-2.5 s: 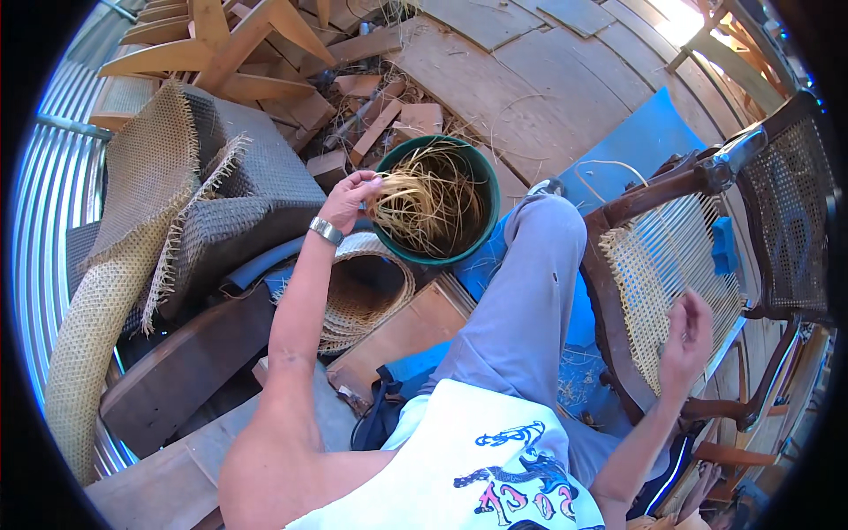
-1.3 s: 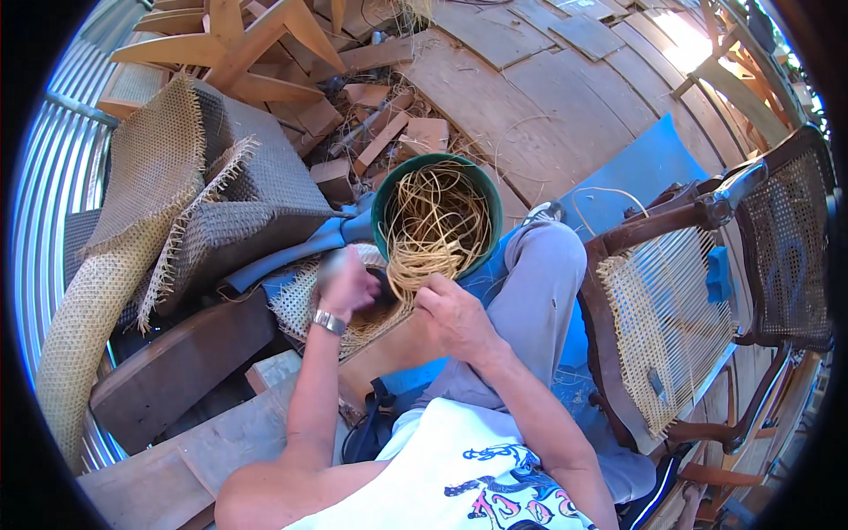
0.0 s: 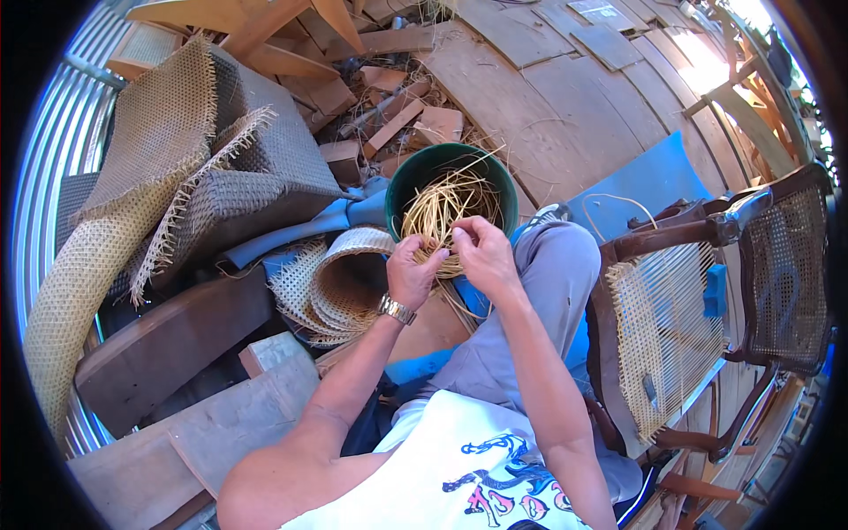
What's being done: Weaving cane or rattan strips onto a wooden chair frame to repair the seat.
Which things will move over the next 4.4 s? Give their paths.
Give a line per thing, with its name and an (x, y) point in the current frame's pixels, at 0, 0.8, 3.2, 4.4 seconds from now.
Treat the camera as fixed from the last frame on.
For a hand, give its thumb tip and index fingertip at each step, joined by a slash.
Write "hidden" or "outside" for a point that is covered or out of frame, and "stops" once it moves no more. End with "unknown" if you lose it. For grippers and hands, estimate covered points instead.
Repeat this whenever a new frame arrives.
long single cane strip: hidden hidden (562, 281) (554, 366)
left hand: (442, 253)/(431, 245) (448, 267)/(437, 256) (400, 171)/(393, 167) (388, 154)/(389, 153)
right hand: (460, 230)/(457, 226) (447, 243)/(447, 242) (731, 417)/(736, 410) (706, 399)/(705, 390)

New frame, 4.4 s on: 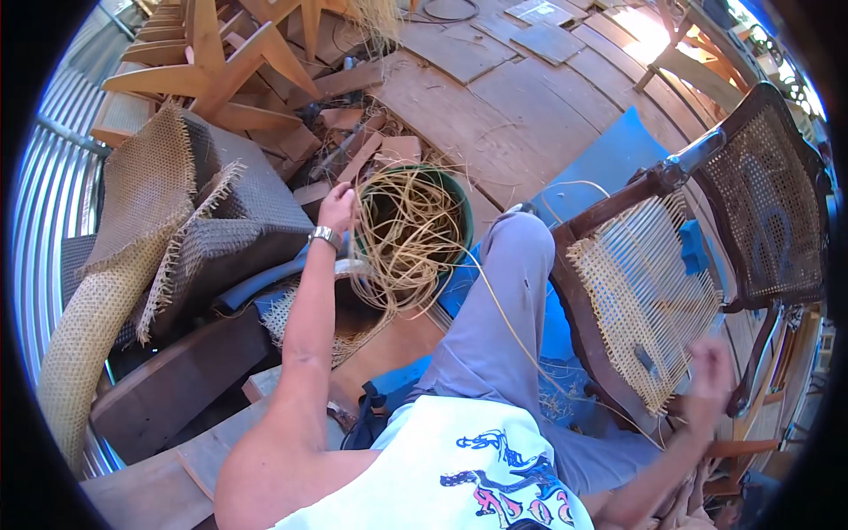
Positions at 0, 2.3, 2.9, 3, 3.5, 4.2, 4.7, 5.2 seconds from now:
bundle of thin cane strips: (404, 236) (438, 240) (428, 236) stops
long single cane strip: (530, 351) hidden (711, 367) (708, 377) (610, 372) (631, 358) (629, 343) (602, 282)
left hand: (350, 187)/(352, 186) (401, 235)/(404, 223) (685, 335)/(680, 332) (669, 269)/(663, 266) (277, 42)/(269, 35) (473, 213)/(457, 212) (301, 60)/(294, 70) (475, 116)/(476, 121)

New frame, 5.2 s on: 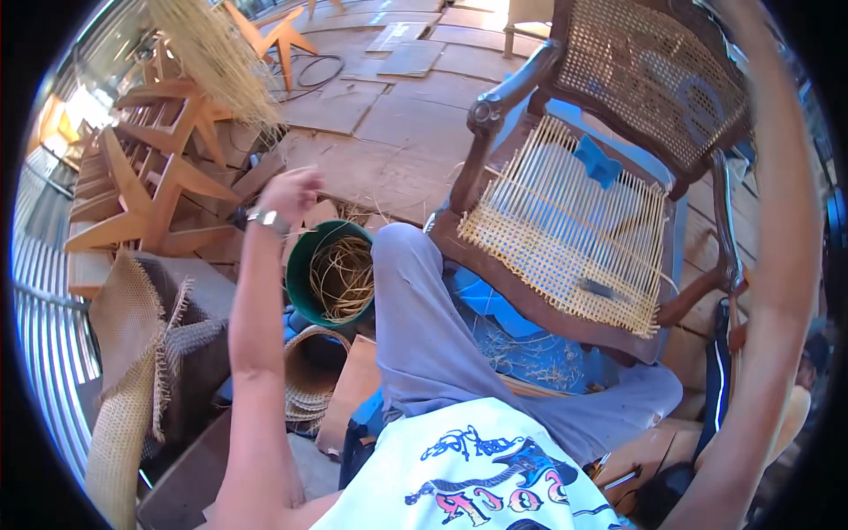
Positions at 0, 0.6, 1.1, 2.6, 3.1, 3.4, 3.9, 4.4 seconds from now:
long single cane strip: (460, 243) (398, 205) (409, 240) (411, 249) (417, 262) (416, 262) (386, 237) (320, 247)
wooden cane-trimming block: hidden (342, 457) (342, 457) (336, 431) (340, 427) (344, 431) (288, 323) (354, 293)
left hand: (314, 170)/(320, 173) (193, 179)/(193, 171) (327, 461)/(330, 446) (352, 440)/(334, 443) (357, 429)/(346, 433) (363, 430)/(350, 435) (283, 315)/(299, 306) (361, 284)/(372, 267)
right hand: outside (454, 232)/(451, 234) (464, 264)/(458, 269) (482, 297)/(477, 302) (472, 308)/(469, 315) (473, 314)/(472, 319) (429, 264)/(428, 268) (356, 264)/(358, 262)

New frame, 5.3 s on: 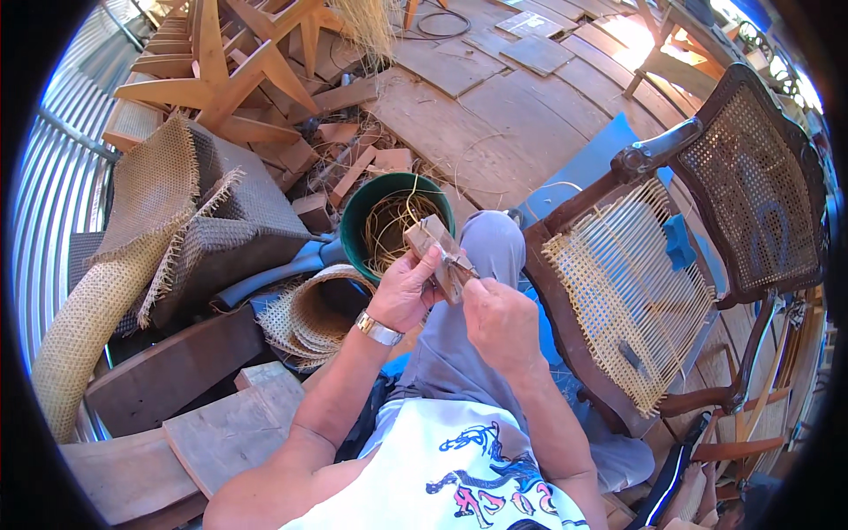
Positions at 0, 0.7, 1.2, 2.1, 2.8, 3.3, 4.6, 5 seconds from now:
long single cane strip: (412, 205) (406, 210) (413, 209) (416, 209) (416, 210) (412, 210) (402, 209) (441, 229)
wooden cane-trimming block: (441, 257) (446, 262) (450, 258) (452, 259) (452, 261) (448, 261) (436, 254) (393, 195)
small dark metal blade: hidden (401, 289) (395, 266) (432, 280) (425, 266) (439, 252) (428, 243) (385, 186)
left hand: (431, 246)/(449, 241) (401, 254)/(422, 277) (385, 260)/(385, 252) (416, 279)/(415, 260) (411, 268)/(411, 252) (418, 250)/(405, 240) (432, 239)/(448, 236) (382, 168)/(395, 167)
right hand: (471, 294)/(479, 298) (467, 287)/(467, 273) (468, 280)/(470, 269) (469, 284)/(472, 273) (472, 283)/(472, 273) (468, 282)/(468, 272) (456, 278)/(457, 265) (493, 267)/(496, 272)

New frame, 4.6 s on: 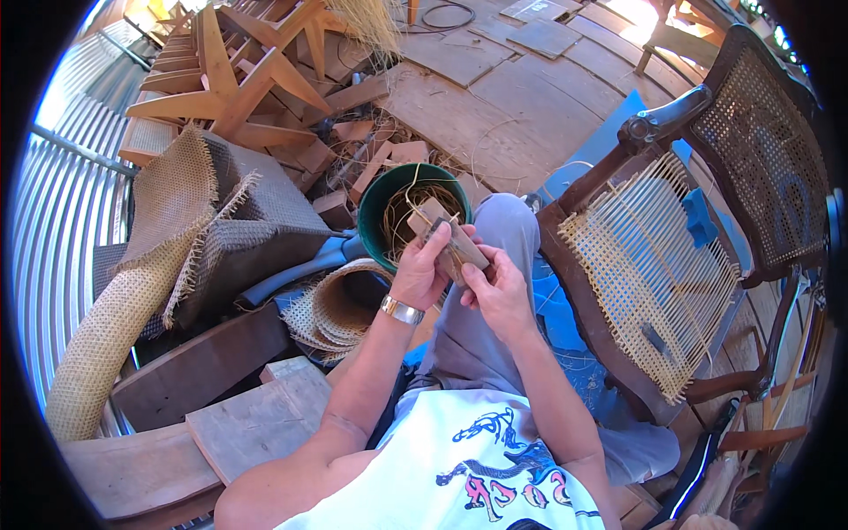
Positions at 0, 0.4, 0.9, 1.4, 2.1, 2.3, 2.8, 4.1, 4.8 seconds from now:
long single cane strip: (411, 199) (450, 216) (492, 275) (520, 289) (502, 273) (518, 302) (496, 276) (500, 290) (629, 416)
wooden cane-trimming block: (448, 241) (400, 185) (421, 216) (402, 196) (390, 206) (415, 204) (417, 222) (433, 229) (334, 268)
small dark metal blade: (439, 231) (392, 177) (420, 206) (400, 190) (382, 200) (409, 201) (412, 217) (431, 222) hidden
left hand: (443, 226)/(459, 222) (387, 160)/(402, 158) (415, 192)/(427, 188) (392, 170)/(409, 169) (377, 179)/(399, 177) (404, 180)/(423, 180) (402, 197)/(425, 195) (423, 204)/(439, 203) (332, 256)/(341, 251)
right hand: (468, 264)/(470, 251) (504, 251)/(508, 256) (551, 296)/(563, 271) (618, 385)/(616, 387) (612, 358)/(610, 366) (647, 398)/(665, 390) (554, 322)/(552, 328) (567, 320)/(591, 286) (673, 414)/(668, 418)

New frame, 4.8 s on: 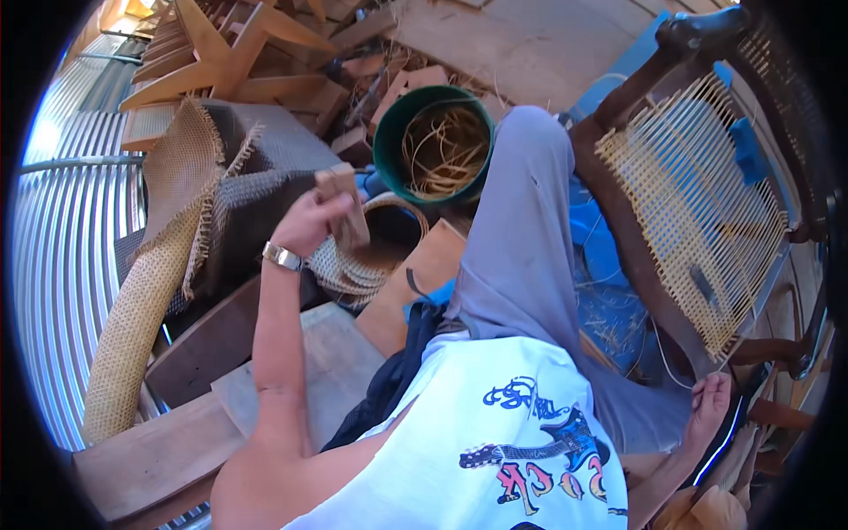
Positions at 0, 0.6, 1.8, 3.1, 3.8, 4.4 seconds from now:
long single cane strip: (669, 371) (665, 304) (675, 358) (704, 235) (623, 315) (621, 260)
wooden cane-trimming block: (343, 207) hidden (379, 337) hidden hidden hidden
left hand: (343, 194)/(354, 188) (368, 336)/(353, 325) (351, 303)/(345, 303) (348, 313)/(348, 297) (562, 259)/(563, 249) (641, 250)/(658, 230)
right hand: (713, 376)/(708, 380) (662, 343)/(659, 344) (682, 306)/(678, 304) (678, 311)/(676, 303) (663, 368)/(663, 364) (632, 293)/(635, 287)

